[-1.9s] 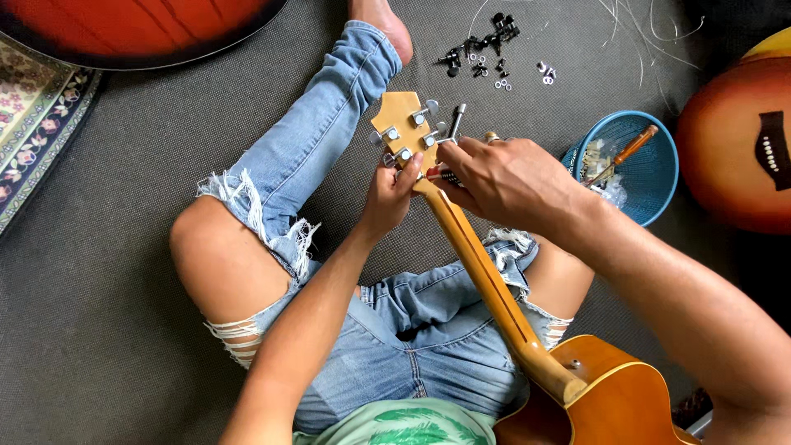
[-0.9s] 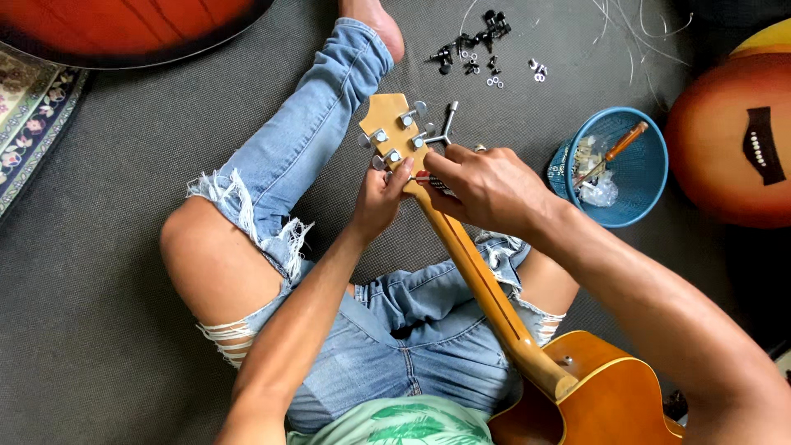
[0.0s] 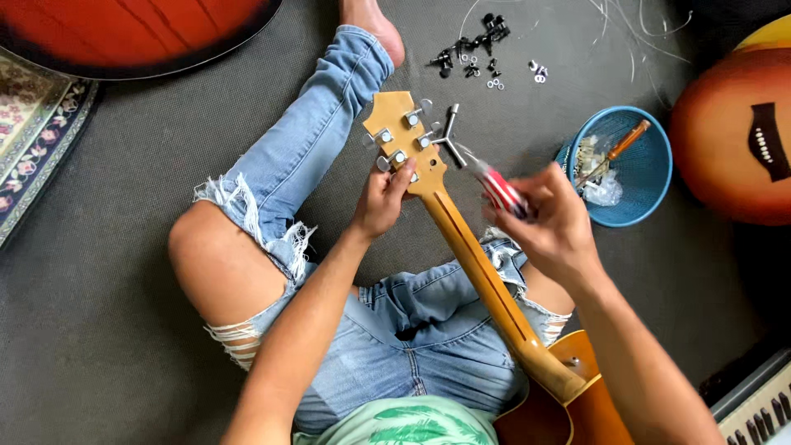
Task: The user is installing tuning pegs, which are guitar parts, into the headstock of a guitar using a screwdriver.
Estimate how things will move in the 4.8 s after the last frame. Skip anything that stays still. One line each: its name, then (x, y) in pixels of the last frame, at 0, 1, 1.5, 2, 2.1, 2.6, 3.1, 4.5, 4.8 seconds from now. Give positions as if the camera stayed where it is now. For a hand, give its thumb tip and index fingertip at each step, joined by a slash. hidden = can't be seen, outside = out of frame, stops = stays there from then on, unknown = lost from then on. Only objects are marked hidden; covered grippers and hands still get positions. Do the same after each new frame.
honey-brown acoustic guitar: (544, 366) (556, 369) (551, 369) (549, 368) (551, 367) (553, 362) (555, 359) (556, 351) (556, 348)
American-flag screwdriver: (499, 189) (469, 264) (465, 265) (465, 264) (465, 264) (469, 253) (484, 194) (491, 203) (491, 203)
left hand: (409, 165)/(416, 172) (395, 181)/(400, 195) (397, 179)/(403, 195) (407, 177)/(390, 170) (425, 187)/(403, 173) (445, 183)/(445, 185) (438, 181)/(438, 182) (437, 182)/(441, 179) (439, 184)/(445, 179)
right hand: (478, 213)/(504, 185) (455, 243)/(478, 254) (453, 243)/(474, 252) (451, 244)/(473, 253) (451, 246)/(472, 254) (456, 242)/(477, 245) (484, 208)/(495, 198) (500, 313)/(509, 286) (498, 314)/(507, 288)

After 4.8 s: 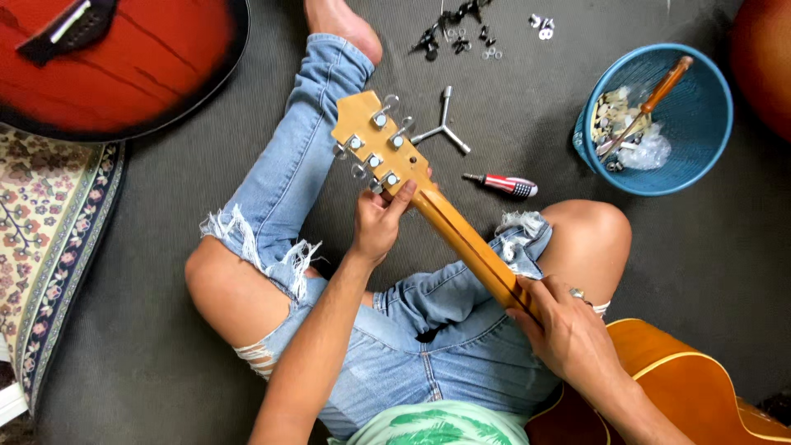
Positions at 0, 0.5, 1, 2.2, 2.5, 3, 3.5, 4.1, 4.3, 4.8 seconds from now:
wooden-handled tool: (648, 106) (648, 106) (648, 106) (697, 106) (707, 102) (724, 95) (660, 105) stops
left hand: (415, 186)/(426, 178) (419, 189)/(427, 178) (409, 192)/(401, 164) (397, 192)/(398, 174) (401, 191)/(400, 172) (400, 192)/(396, 169) (400, 193)/(400, 173) (402, 192)/(401, 175) (401, 193)/(399, 173) (406, 190)/(400, 167)
right hand: (511, 313)/(520, 284) (520, 312)/(527, 287) (673, 194)/(680, 183) (661, 117)/(690, 111) (707, 115)/(721, 88) (641, 121)/(645, 127) (651, 131)/(655, 134) (631, 135)/(642, 126) (666, 119)/(677, 105) (718, 98)/(726, 80)

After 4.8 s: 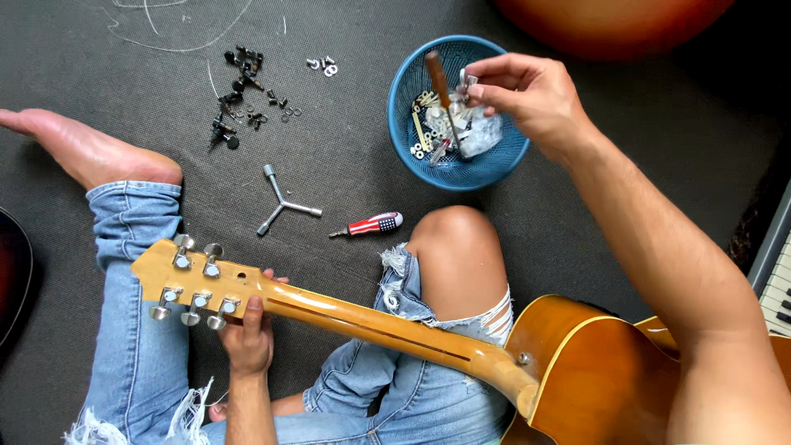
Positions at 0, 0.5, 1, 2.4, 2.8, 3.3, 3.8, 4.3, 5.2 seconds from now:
chrome tuning peg: (467, 87) (473, 117) (485, 132) (468, 164) (462, 165) (457, 113) hidden hidden hidden
left hand: (255, 299)/(245, 274) (255, 301)/(229, 272) (256, 302)/(229, 267) (255, 305)/(224, 267) (251, 304)/(217, 264) (257, 302)/(237, 274) (257, 300)/(231, 271) (256, 300)/(232, 271) (262, 300)/(242, 269)
right hand: (468, 93)/(467, 72) (482, 125)/(476, 104) (497, 141)/(478, 110) (466, 178)/(469, 142) (459, 184)/(464, 144) (453, 133)/(461, 105) (442, 136)/(429, 127) (447, 135)/(453, 132) (474, 111)/(454, 102)

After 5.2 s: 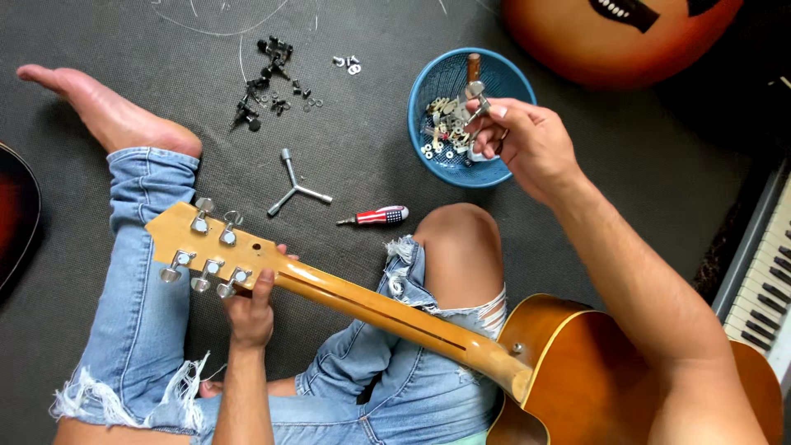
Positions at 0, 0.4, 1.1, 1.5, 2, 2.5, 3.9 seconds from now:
honey-brown acoustic guitar: (498, 362) (497, 366) (489, 373) (479, 378) (462, 384) (457, 379) (464, 376)
chrome tuning peg: (478, 105) (475, 126) (379, 189) (356, 193) (292, 228) (273, 229) (275, 235)
left hand: (272, 274)/(253, 243) (270, 274)/(249, 240) (271, 274)/(255, 246) (272, 272)/(267, 250) (254, 272)/(259, 255) (248, 271)/(250, 250) (255, 271)/(253, 250)
right hand: (493, 109)/(474, 100) (492, 141)/(464, 126) (369, 220)/(365, 184) (318, 222)/(300, 195) (269, 244)/(254, 216) (244, 238)/(231, 217) (248, 252)/(243, 231)

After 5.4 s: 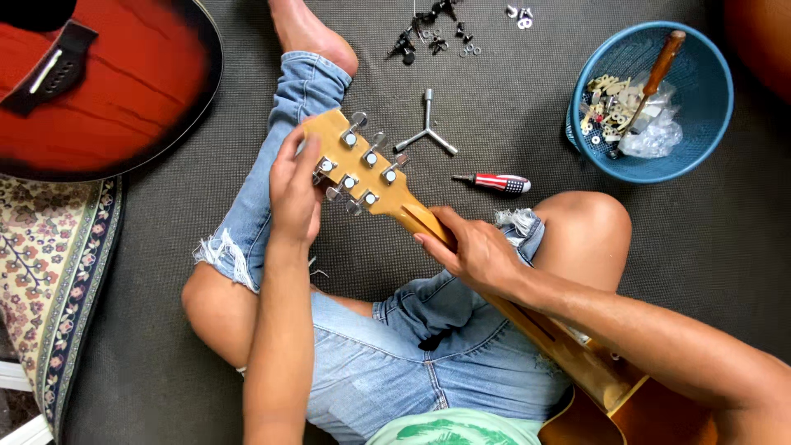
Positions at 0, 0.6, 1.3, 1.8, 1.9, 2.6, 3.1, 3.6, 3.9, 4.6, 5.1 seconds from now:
honey-brown acoustic guitar: (583, 368) (578, 367) (565, 385) (558, 377) (559, 379) (558, 373) (554, 374) (537, 375) (539, 373) (554, 356) (565, 345)
left hand: (312, 138)/(312, 120) (313, 141)/(326, 126) (286, 167)/(302, 154) (349, 190)/(371, 171) (357, 201)/(374, 180) (363, 204)/(369, 180) (359, 206)/(367, 182) (360, 201)/(371, 180) (361, 198)/(373, 179) (362, 187)/(378, 168) (363, 188)/(378, 169)
right hand: (423, 238)/(425, 214) (629, 252)/(612, 224) (641, 366)/(630, 334) (636, 345)/(623, 327) (635, 343)/(622, 325) (637, 338)/(621, 323) (634, 337)/(618, 323) (626, 335)/(613, 310) (573, 283)/(566, 259) (478, 161)/(481, 151) (466, 168)/(477, 140)

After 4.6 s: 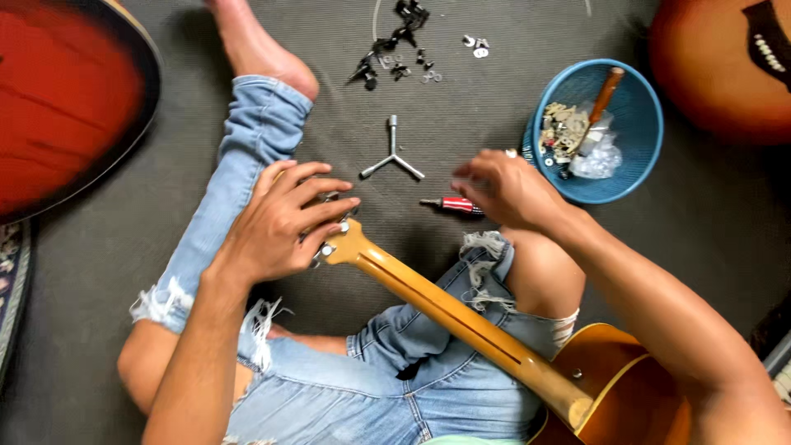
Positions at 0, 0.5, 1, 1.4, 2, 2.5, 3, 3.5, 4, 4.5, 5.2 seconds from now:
honey-brown acoustic guitar: (554, 389) (561, 376) (574, 371) (577, 370) (579, 371) (577, 370) (578, 369) (579, 369) (572, 374) (550, 388) (500, 396)
tiny screw: hidden hidden hidden hidden hidden hidden hidden (562, 152) (539, 177) (451, 211) (348, 241)
left hand: (342, 223)/(360, 203) (342, 224)/(358, 203) (351, 229)/(366, 210) (353, 228)/(366, 208) (354, 228)/(365, 208) (352, 227)/(365, 208) (353, 226)/(366, 207) (354, 226)/(368, 207) (351, 223)/(366, 204) (341, 222)/(356, 202) (330, 227)/(340, 208)
right hand: (454, 188)/(455, 178) (436, 191)/(444, 164) (612, 128)/(613, 113) (648, 156)/(667, 144) (559, 165)/(553, 166) (569, 156)/(567, 164) (559, 150)/(562, 163) (562, 153)/(563, 156) (544, 179)/(542, 181) (466, 215)/(461, 204) (354, 244)/(348, 240)

